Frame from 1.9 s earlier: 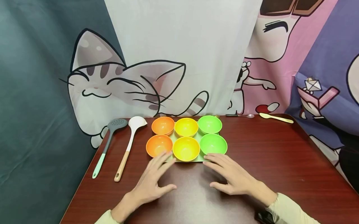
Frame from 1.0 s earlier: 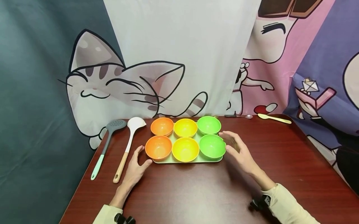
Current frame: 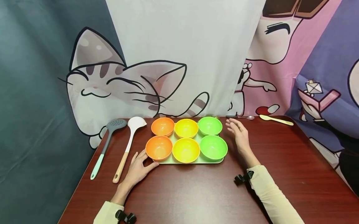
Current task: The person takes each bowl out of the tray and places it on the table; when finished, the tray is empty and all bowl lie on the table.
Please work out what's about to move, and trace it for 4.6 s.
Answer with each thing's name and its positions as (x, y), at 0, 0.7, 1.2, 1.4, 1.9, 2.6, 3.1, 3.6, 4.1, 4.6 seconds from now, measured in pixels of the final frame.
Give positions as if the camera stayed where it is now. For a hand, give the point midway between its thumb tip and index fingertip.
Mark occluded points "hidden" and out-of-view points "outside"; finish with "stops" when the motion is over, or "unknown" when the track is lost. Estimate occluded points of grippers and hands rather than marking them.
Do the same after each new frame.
green bowl: (210, 126) (210, 126) (209, 126) (209, 126) (211, 126) (221, 123) (230, 124) (229, 125) (232, 127) (246, 128)
right hand: (232, 121) (220, 122) (218, 124) (218, 124) (221, 124) (231, 123) (240, 125) (240, 125) (244, 126) (258, 128)

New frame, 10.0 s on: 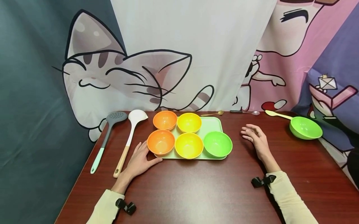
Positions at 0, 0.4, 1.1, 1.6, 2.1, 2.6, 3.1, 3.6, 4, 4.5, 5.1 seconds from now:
yellow bowl: (189, 123) (189, 123) (189, 123) (189, 123) (189, 123) (189, 123) (190, 123) (190, 119) (195, 111) (209, 107) (219, 112)
right hand: (247, 128) (240, 120) (217, 113) (204, 109) (196, 110) (195, 117) (195, 120) (197, 114) (204, 106) (217, 104) (227, 108)

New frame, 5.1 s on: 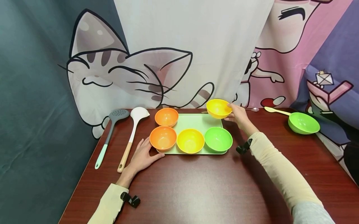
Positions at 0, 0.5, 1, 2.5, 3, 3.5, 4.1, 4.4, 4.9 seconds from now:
yellow bowl: (219, 109) (221, 112) (226, 115) (251, 116) (260, 119) (274, 123) (278, 123) stops
right hand: (227, 105) (230, 109) (235, 112) (263, 118) (274, 122) (288, 128) (293, 129) stops

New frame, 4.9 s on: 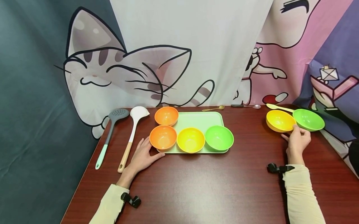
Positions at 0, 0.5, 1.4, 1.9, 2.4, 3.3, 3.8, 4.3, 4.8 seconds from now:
right hand: (298, 126) (299, 129) (284, 133) (274, 132) (262, 131) (247, 126) (242, 120) (231, 112) (218, 106)

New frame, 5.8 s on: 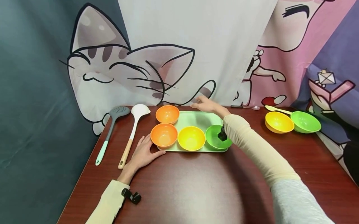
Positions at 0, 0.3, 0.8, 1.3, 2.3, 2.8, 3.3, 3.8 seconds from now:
orange bowl: (168, 114) (168, 114) (168, 114) (167, 114) (169, 115) (172, 113) (176, 106) (183, 103)
right hand: (193, 102) (185, 103) (173, 107) (174, 112) (177, 111) (179, 109) (184, 103) (191, 100)

